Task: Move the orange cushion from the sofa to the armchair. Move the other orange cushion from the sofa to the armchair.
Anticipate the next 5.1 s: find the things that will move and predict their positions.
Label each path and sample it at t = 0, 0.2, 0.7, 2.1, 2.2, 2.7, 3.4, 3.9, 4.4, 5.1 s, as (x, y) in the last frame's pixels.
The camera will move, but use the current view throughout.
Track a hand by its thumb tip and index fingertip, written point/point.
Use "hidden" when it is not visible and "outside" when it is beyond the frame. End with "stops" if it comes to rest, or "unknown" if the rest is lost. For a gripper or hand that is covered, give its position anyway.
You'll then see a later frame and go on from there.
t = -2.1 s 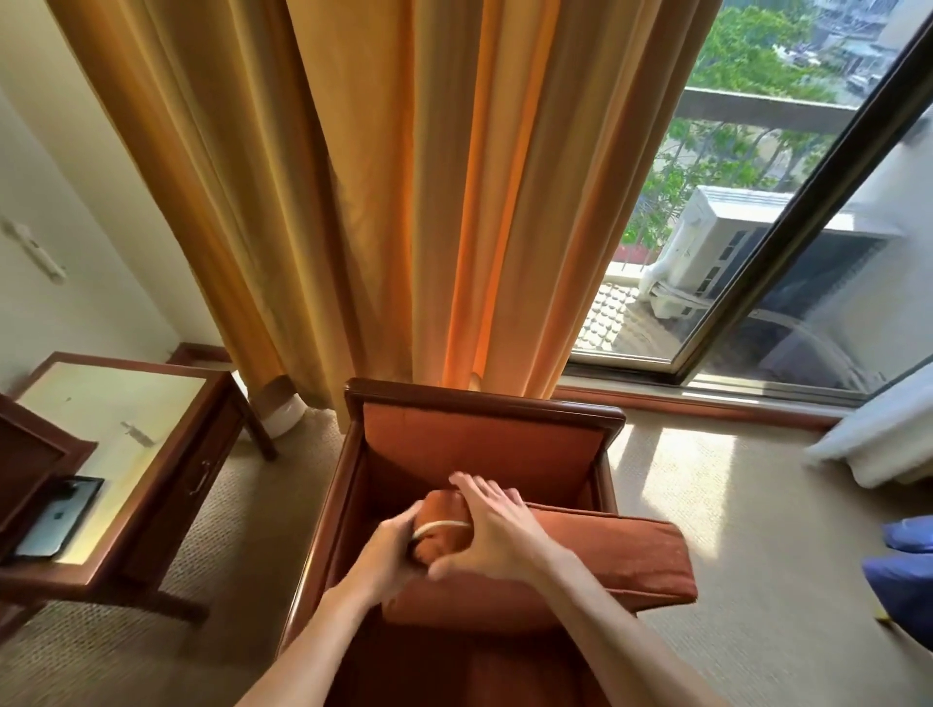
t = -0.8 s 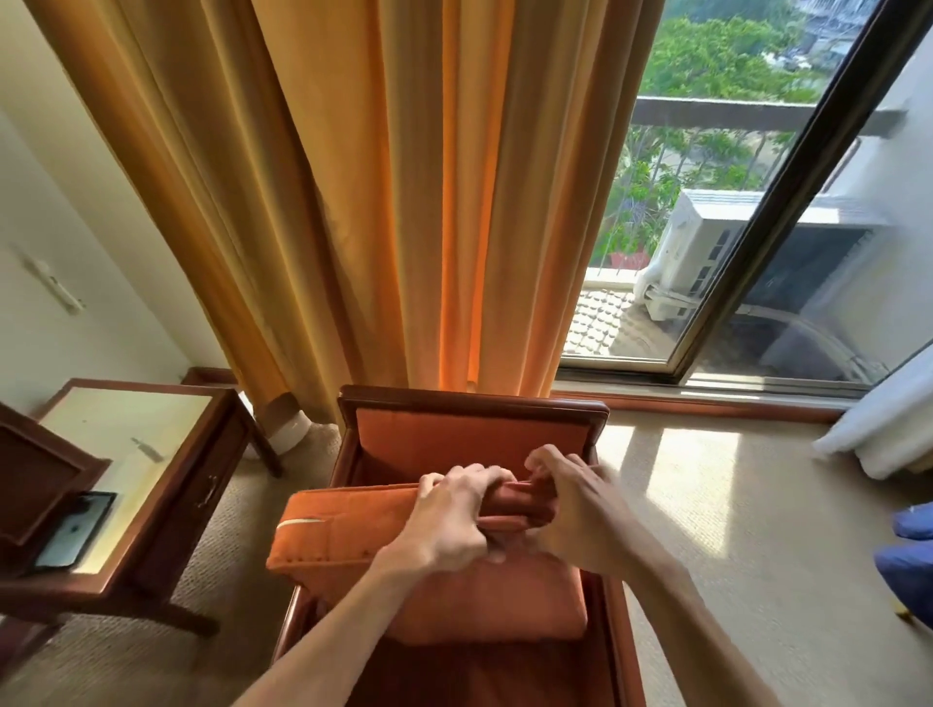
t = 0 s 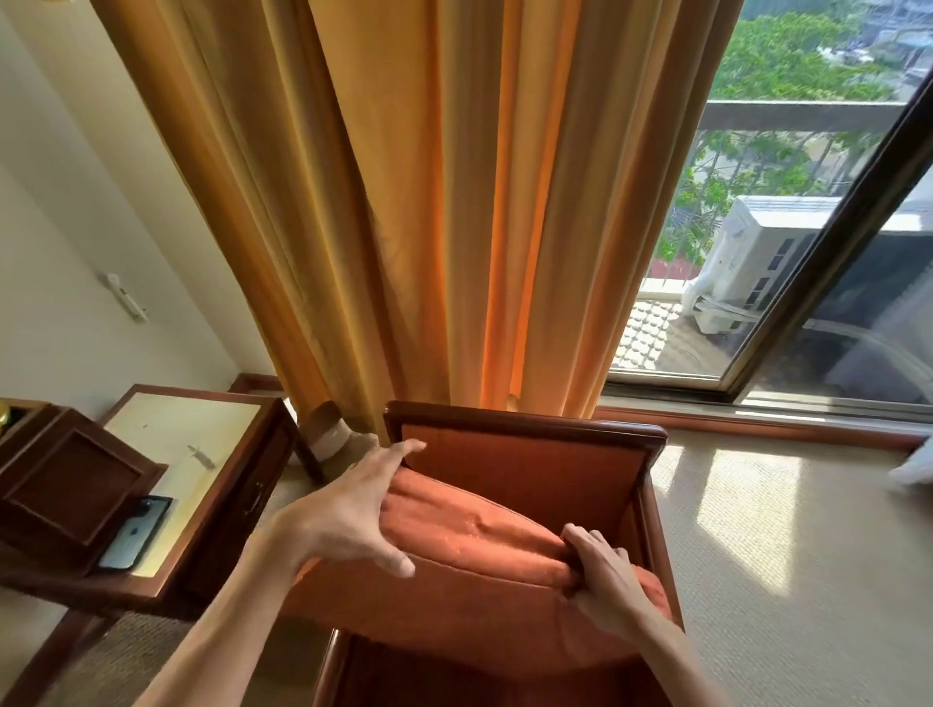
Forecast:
orange cushion: (474, 576) (503, 553) (518, 490) (521, 498) (521, 498) (521, 498) hidden hidden hidden hidden
left hand: (415, 575)/(424, 452) (420, 544)/(436, 460) (439, 471)/(450, 422) (459, 472)/(451, 449) (448, 502)/(435, 471) outside unknown
right hand: (565, 593)/(556, 550) (591, 544)/(575, 507) (567, 472)/(557, 444) (471, 487)/(498, 461) (442, 513)/(470, 478) outside/(280, 705) unknown

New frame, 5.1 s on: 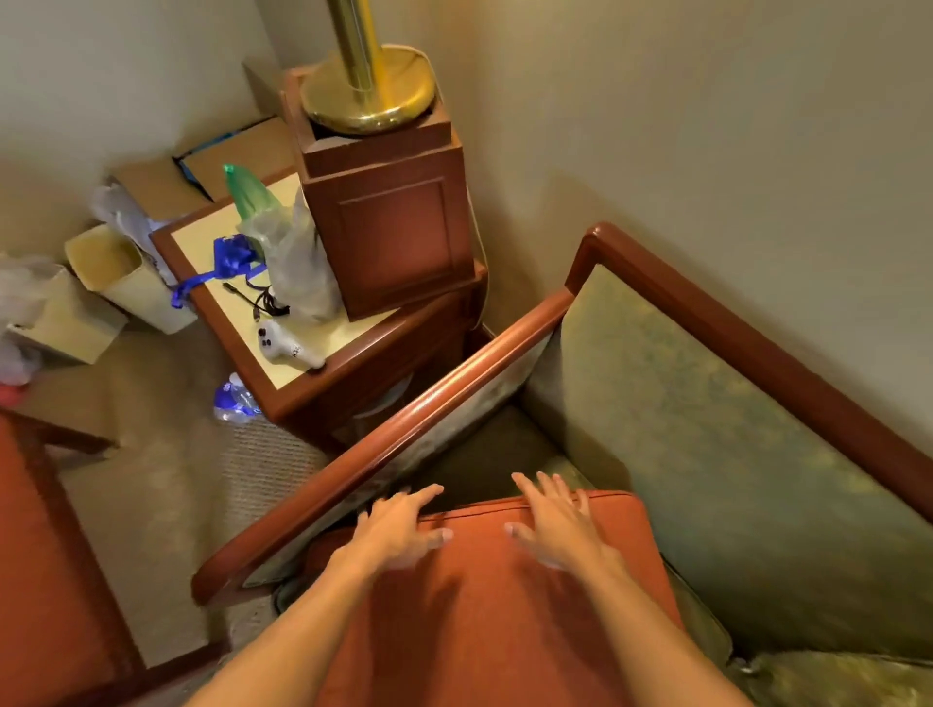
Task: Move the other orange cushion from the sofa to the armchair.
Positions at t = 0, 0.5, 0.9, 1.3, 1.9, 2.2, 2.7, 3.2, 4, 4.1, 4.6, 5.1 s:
orange cushion: (488, 612) (542, 664) outside outside outside outside outside outside outside outside outside outside
left hand: (451, 531)/(439, 482) (488, 525)/(479, 527) outside outside unknown
right hand: (509, 520)/(519, 469) (636, 562)/(634, 573) outside outside unknown

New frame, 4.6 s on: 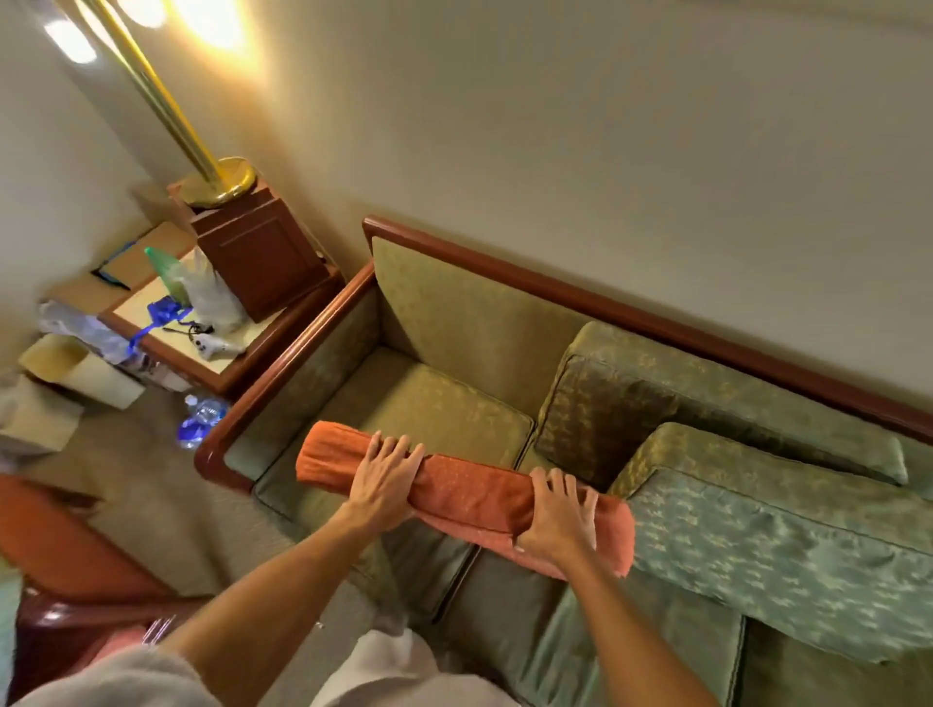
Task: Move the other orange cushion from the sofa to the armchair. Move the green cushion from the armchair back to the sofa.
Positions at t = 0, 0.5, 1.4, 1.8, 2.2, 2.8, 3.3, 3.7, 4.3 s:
orange cushion: (466, 499) (388, 584) outside outside outside outside outside outside outside
left hand: (414, 524)/(418, 465) (334, 645)/(318, 575) outside outside outside outside outside outside outside
right hand: (518, 544)/(535, 475) (414, 624)/(415, 539) outside outside outside outside outside outside outside

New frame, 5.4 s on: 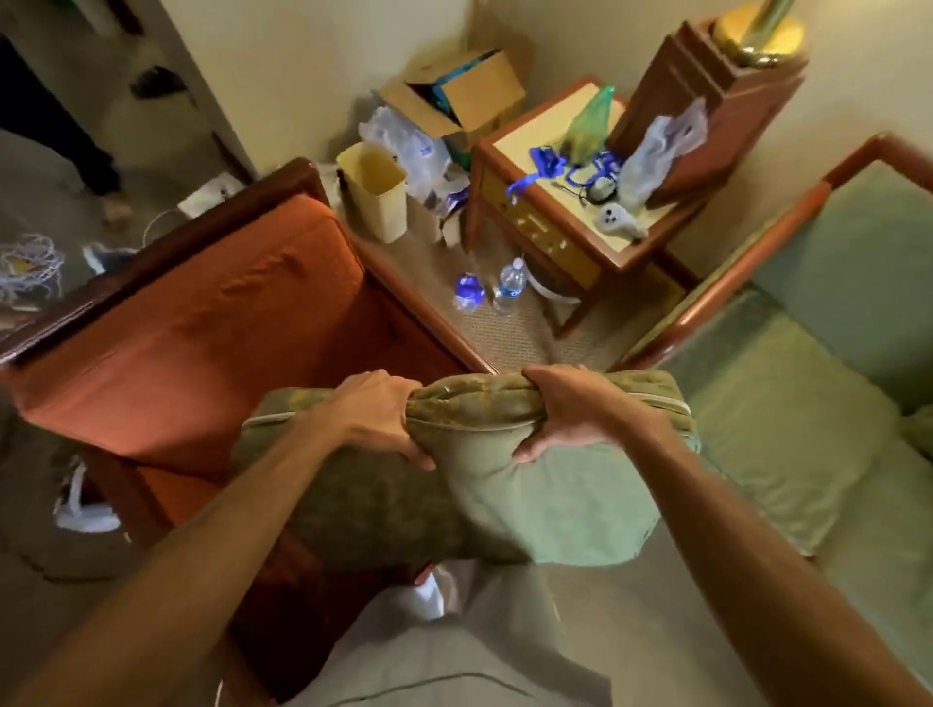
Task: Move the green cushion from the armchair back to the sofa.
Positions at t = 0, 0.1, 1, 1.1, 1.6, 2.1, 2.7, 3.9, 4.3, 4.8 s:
green patterned cushion: (466, 466) (513, 460) outside outside (886, 455) outside outside outside outside outside
left hand: (440, 469)/(423, 417) (504, 478)/(488, 413) outside outside outside outside outside outside outside outside
right hand: (512, 465)/(521, 402) (581, 483)/(595, 412) outside outside outside outside outside outside outside outside

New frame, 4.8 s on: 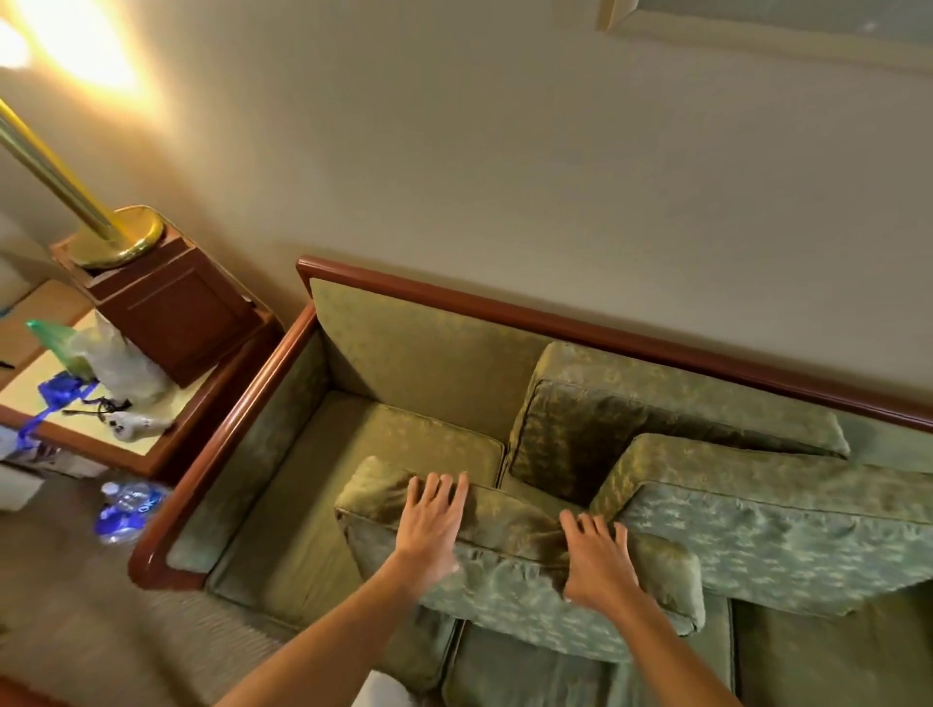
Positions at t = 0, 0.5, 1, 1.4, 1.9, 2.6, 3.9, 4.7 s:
green patterned cushion: (513, 564) (449, 486) (412, 374) (413, 374) (400, 375) stops
green patterned cushion: (780, 522) (780, 522) (780, 522) (780, 522) (780, 522) (780, 522) (759, 549) (888, 569)
left hand: (461, 569)/(462, 473) (382, 459)/(395, 399) (371, 350)/(374, 295) (373, 348)/(379, 294) (359, 315)/(339, 269) (675, 445)/(646, 359) (747, 568)/(726, 481) outside/(897, 518)
right hand: (564, 588)/(562, 513) (457, 470)/(473, 428) (453, 368)/(467, 317) (454, 364)/(467, 315) (529, 381)/(554, 350) (755, 459)/(798, 426) (904, 593)/(892, 518) outside

